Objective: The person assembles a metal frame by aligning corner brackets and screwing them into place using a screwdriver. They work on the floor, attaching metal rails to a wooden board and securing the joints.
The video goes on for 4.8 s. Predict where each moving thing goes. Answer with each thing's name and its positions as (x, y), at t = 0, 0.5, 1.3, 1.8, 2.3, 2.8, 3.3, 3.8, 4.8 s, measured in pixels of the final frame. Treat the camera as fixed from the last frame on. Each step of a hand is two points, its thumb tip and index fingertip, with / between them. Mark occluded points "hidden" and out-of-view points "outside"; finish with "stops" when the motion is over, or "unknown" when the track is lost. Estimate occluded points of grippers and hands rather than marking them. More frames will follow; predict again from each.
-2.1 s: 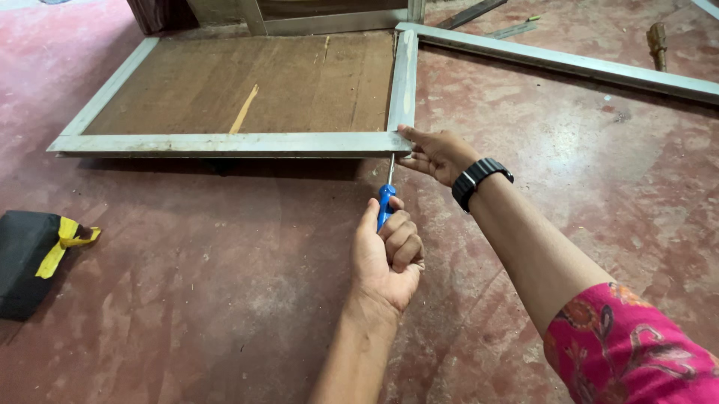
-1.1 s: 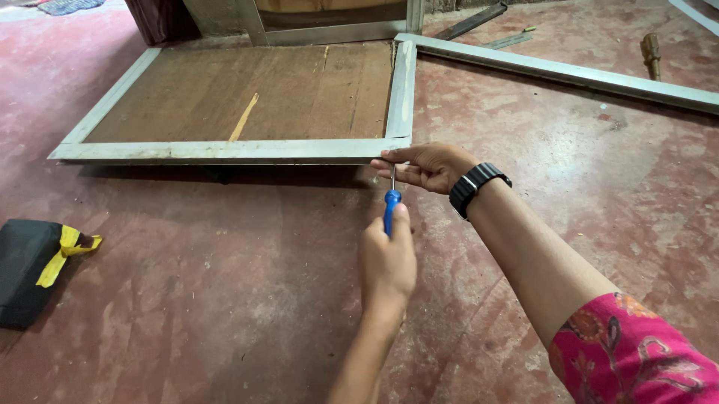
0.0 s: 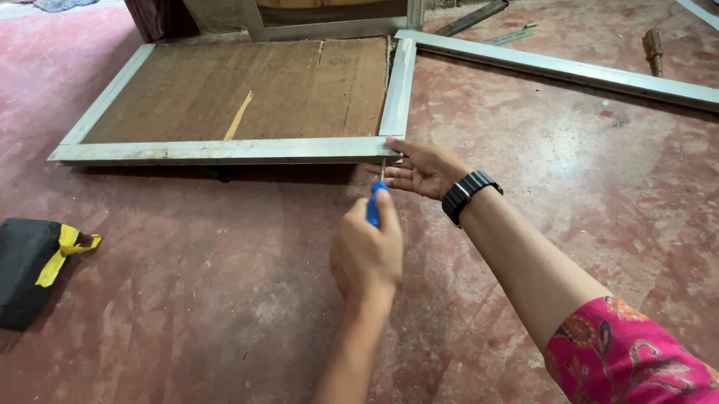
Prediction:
blue-handled screwdriver: (379, 195) (368, 206) (378, 187) (378, 193) (357, 193) (364, 194) (370, 202) (366, 194) (370, 196)
left hand: (381, 193)/(388, 230) (352, 208)/(374, 218) (375, 196)/(399, 199) (390, 197)/(375, 196) (342, 185)/(351, 185) (374, 193)/(369, 171) (367, 189)/(373, 182) (355, 180)/(371, 179) (378, 212)/(366, 217)
right hand: (392, 142)/(386, 150) (386, 151)/(377, 155) (387, 126)/(376, 139) (382, 135)/(377, 145) (383, 138)/(377, 148) (382, 140)/(374, 147) (384, 139)/(374, 147) (382, 143)/(370, 147) (387, 132)/(373, 148)

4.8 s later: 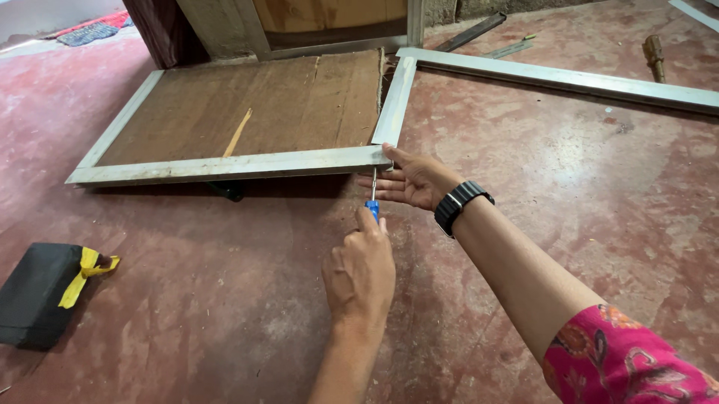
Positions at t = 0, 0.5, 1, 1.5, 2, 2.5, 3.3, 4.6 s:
left hand: (380, 223)/(368, 229) (350, 214)/(372, 211) (368, 224)/(357, 223) (360, 202)/(381, 205) (364, 215)/(371, 231) (382, 229)/(364, 228) (351, 213)/(373, 219) (351, 221)/(374, 213)
right hand: (388, 145)/(376, 161) (389, 150)/(379, 160) (377, 171)/(378, 165) (388, 151)/(375, 160) (386, 156)/(378, 164) (372, 173)/(371, 169) (391, 153)/(379, 164) (379, 181)/(375, 166)

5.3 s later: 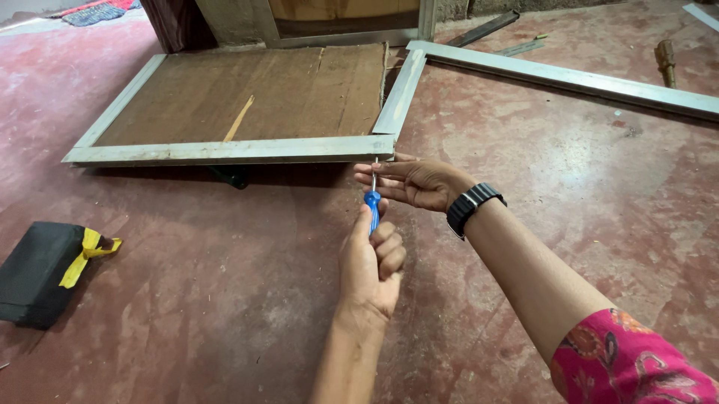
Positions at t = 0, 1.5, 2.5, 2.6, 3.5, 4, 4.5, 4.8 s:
blue-handled screwdriver: (372, 201) (362, 197) (297, 219) (301, 232) (292, 244) stops
wooden board with aluminium edging: (242, 103) (246, 99) (246, 115) (243, 124) (246, 146) (251, 141) (256, 146) (250, 145)
short aluminium rail: (401, 92) (409, 90) (402, 108) (394, 122) (383, 160) (394, 167) (394, 170) (387, 167)
left hand: (364, 204)/(386, 204) (343, 191)/(369, 194) (324, 232)/(309, 241) (338, 224)/(325, 238) (328, 231)/(315, 231) (325, 232)/(317, 244) (325, 238)/(318, 247) (322, 238)/(320, 248)
right hand: (379, 165)/(372, 160) (378, 163)/(371, 161) (387, 176)/(375, 183) (379, 187)/(368, 197) (366, 204)/(367, 217) (367, 212)/(368, 224) stops

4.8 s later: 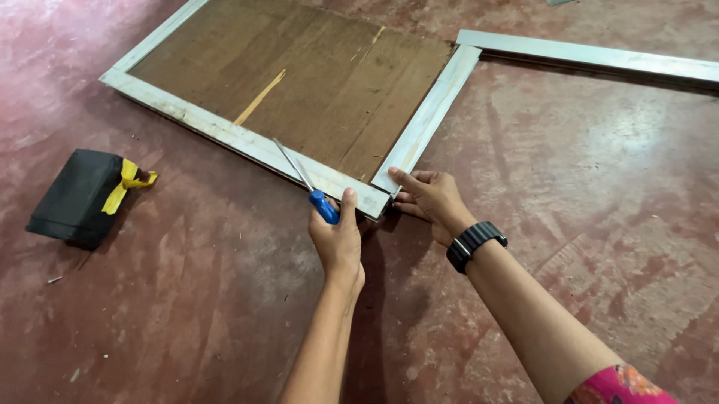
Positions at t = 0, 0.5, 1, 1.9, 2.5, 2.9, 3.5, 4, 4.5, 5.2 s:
blue-handled screwdriver: (317, 198) (326, 202) (321, 257) (365, 238) (377, 226) (379, 224) (387, 219) (397, 215) (391, 203) (401, 210)
wooden board with aluminium edging: (281, 86) (283, 89) (285, 83) (290, 73) (293, 74) stops
short aluminium rail: (430, 116) (419, 117) (454, 102) stops
left hand: (348, 193)/(345, 202) (354, 197)/(351, 205) (321, 263)/(314, 274) (368, 249)/(362, 233) (383, 237)/(372, 212) (385, 234)/(372, 208) (378, 218)/(391, 212) (386, 212)/(391, 211) (393, 204)/(387, 209) (404, 226)/(384, 222)
right hand: (395, 171)/(393, 185) (386, 179)/(385, 188) (397, 175)/(389, 184) (423, 156)/(413, 159) (425, 155)/(415, 157) (436, 150)/(424, 156) (428, 157)/(416, 161) (404, 198)/(385, 205) (406, 193)/(390, 196) (404, 189)/(393, 199)

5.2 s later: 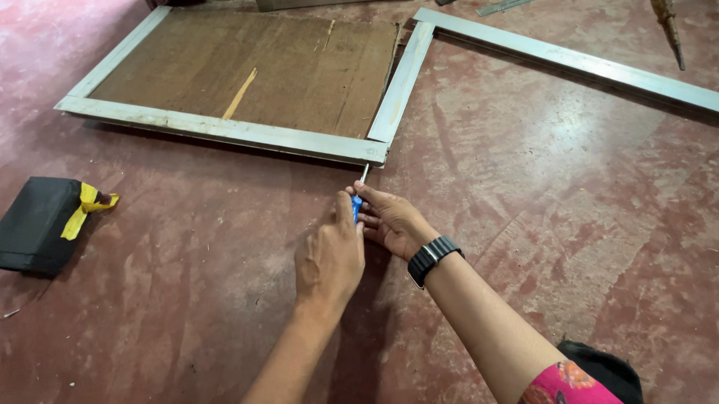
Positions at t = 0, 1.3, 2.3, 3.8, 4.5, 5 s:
blue-handled screwdriver: (356, 203) outside (328, 221) (310, 262) (269, 187) (340, 173)
wooden board with aluminium edging: (243, 77) outside (193, 70) (235, 104) (218, 82) outside
short aluminium rail: (403, 81) (403, 81) (403, 81) (460, 86) (452, 96) (396, 123)
long aluminium rail: (576, 59) (576, 59) (576, 59) (633, 33) (701, 26) (647, 53)
left hand: (360, 217)/(342, 216) outside (315, 134)/(321, 155) (314, 207)/(309, 223) (293, 177)/(285, 213) (372, 186)/(327, 163)
right hand: (358, 183)/(349, 194) (376, 22)/outside (355, 177)/(352, 140) (437, 130)/(437, 149) (411, 144)/(413, 154) (415, 144)/(426, 156)

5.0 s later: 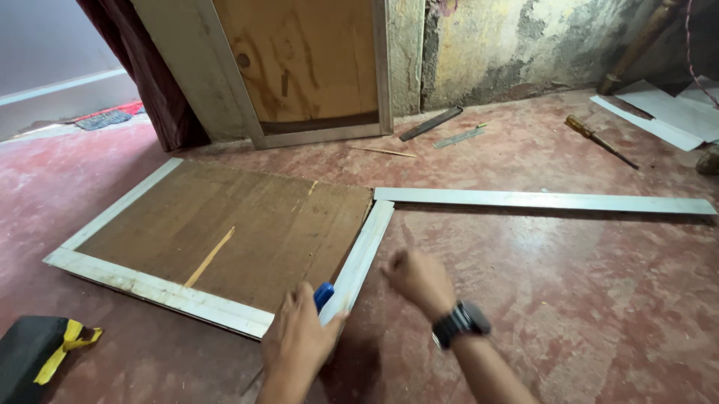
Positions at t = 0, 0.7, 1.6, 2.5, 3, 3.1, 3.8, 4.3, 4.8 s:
blue-handled screwdriver: (317, 302) (368, 262) (314, 108) (284, 168) (319, 76) (335, 70) (340, 105) (371, 60) (376, 66)
short aluminium rail: (362, 258) (385, 220) (373, 88) (346, 123) (365, 96) (366, 84) (347, 142) (391, 83) (372, 84)
long aluminium rail: (545, 201) (523, 163) (605, 121) (590, 105) (583, 116) (577, 115) (594, 96) (599, 92) (600, 103)
left hand: (344, 313)/(306, 293) (397, 266)/(372, 259) (343, 131)/(331, 100) (307, 157)/(322, 177) (361, 85)/(325, 85) (387, 86)/(334, 59) (367, 75)/(367, 123) (417, 81)/(366, 37) (390, 68)/(375, 32)
right hand: (382, 269)/(394, 279) (506, 210)/(477, 164) (512, 55)/(543, 32) (482, 50)/outside (457, 51)/(473, 2) (452, 47)/(469, 2) (473, 50)/(481, 5) (469, 28)/outside (460, 29)/outside

